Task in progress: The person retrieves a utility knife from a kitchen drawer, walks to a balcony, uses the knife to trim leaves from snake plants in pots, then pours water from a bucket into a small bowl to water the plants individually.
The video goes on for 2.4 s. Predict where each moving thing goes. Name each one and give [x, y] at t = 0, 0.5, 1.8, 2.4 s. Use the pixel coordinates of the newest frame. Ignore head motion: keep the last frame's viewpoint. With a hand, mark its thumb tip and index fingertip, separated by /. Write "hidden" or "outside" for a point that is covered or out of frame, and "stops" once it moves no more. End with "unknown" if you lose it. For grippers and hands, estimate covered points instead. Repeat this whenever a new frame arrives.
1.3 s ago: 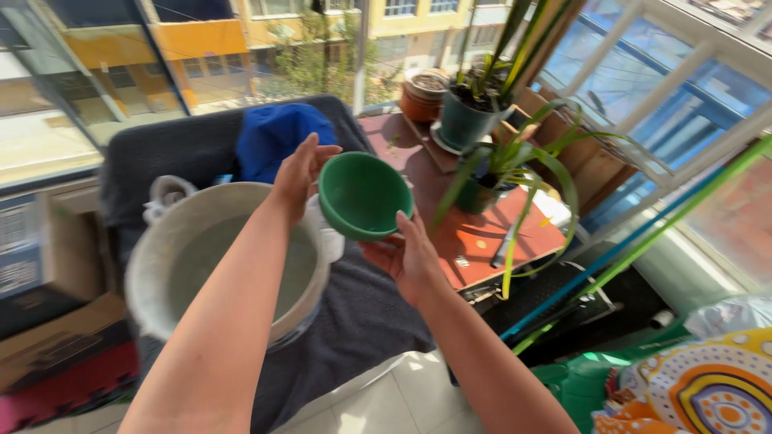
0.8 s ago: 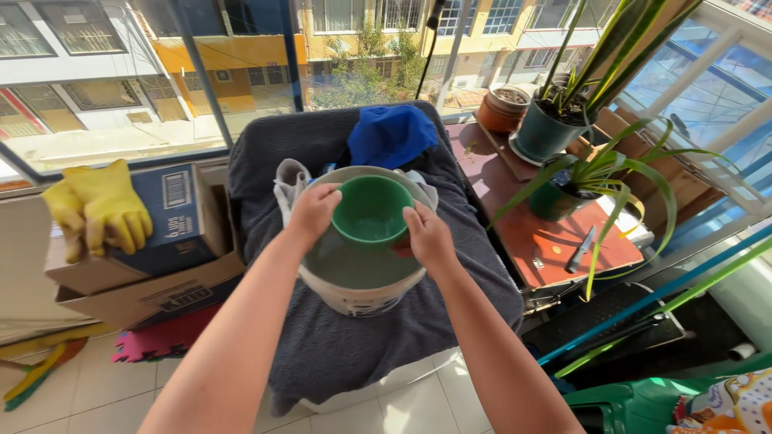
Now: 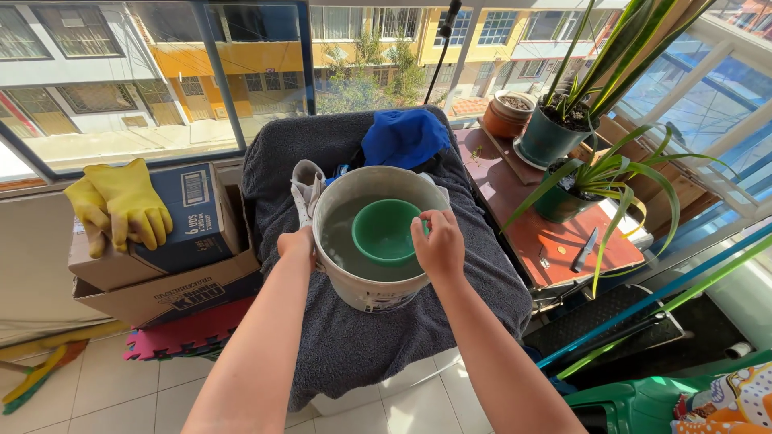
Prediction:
small green plastic bowl: [388, 231] [396, 239] [397, 253] [374, 274]
white plastic bucket: [379, 241] [379, 241] [389, 247] [377, 268]
left hand: [313, 226]/[304, 236] [310, 247]/[315, 251] [317, 220]/[320, 238] [285, 226]/[273, 242]
right hand: [416, 219]/[422, 219] [407, 237]/[417, 238] [428, 145]/[412, 153] [404, 154]/[405, 173]

